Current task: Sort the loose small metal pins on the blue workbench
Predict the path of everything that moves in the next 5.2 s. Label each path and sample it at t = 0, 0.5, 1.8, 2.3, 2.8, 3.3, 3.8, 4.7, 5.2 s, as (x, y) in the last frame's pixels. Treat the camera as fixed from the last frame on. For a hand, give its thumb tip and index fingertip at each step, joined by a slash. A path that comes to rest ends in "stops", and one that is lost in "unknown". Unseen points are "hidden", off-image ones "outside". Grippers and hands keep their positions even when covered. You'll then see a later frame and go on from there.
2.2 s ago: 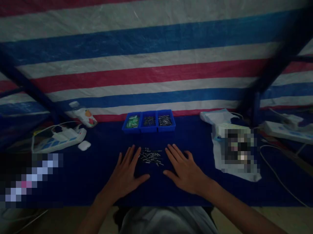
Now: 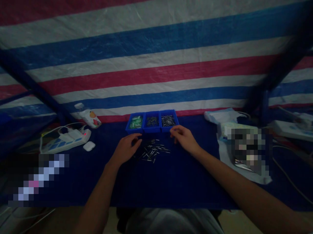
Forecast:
small metal pin: hidden hidden (168, 136) (174, 126) hidden hidden hidden hidden hidden
left hand: (141, 139)/(142, 135) (149, 168)/(148, 147) (159, 145)/(161, 142) (156, 144)/(159, 141) (157, 145)/(159, 142) (156, 145)/(157, 141) (155, 144)/(157, 141) (155, 144)/(156, 141) (155, 149)/(154, 148)
right hand: (170, 130)/(170, 131) (167, 151)/(161, 148) (170, 133)/(169, 129) (174, 125)/(171, 132) (219, 162)/(222, 149) (233, 164)/(240, 152) (239, 166)/(248, 156) (236, 170)/(238, 165) (164, 149)/(161, 148)

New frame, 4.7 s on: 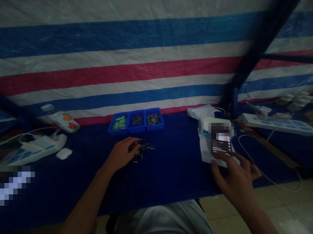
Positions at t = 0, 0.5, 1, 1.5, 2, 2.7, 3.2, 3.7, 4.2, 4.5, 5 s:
left hand: (139, 144)/(141, 141) (140, 149)/(139, 149) (139, 147)/(139, 148) (137, 140)/(138, 143) (139, 143)/(139, 147) (132, 137)/(133, 140) (136, 141)/(136, 141) (138, 144)/(138, 142) (138, 144)/(138, 142) (139, 144)/(139, 142) (137, 142)/(140, 148)
right hand: (212, 161)/(214, 156) (149, 148)/(146, 147) (149, 145)/(143, 143) (146, 142)/(138, 136) (144, 145)/(138, 143) (154, 124)/(157, 131) (150, 147)/(145, 142) (151, 146)/(145, 143) (148, 146)/(146, 145) (147, 145)/(145, 145) (143, 146)/(141, 145)

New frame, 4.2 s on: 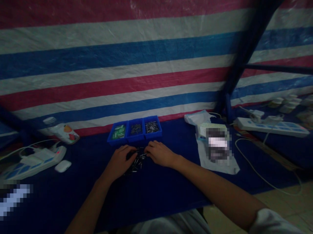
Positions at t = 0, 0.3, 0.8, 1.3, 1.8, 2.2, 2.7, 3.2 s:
small metal pin: hidden hidden hidden (139, 149) (139, 149) (141, 146) (156, 130) hidden
left hand: (137, 152)/(138, 151) (138, 152)/(138, 151) (137, 151)/(140, 157) (137, 151)/(138, 156) (137, 152)/(135, 159) (134, 149)/(136, 154) (129, 149)/(134, 147) (132, 149)/(135, 149)
right hand: (148, 154)/(146, 153) (146, 153)/(145, 153) (142, 155)/(141, 153) (141, 149)/(140, 148) (143, 147)/(142, 148) (145, 145)/(145, 147) (157, 127)/(158, 134) (151, 155)/(147, 150)

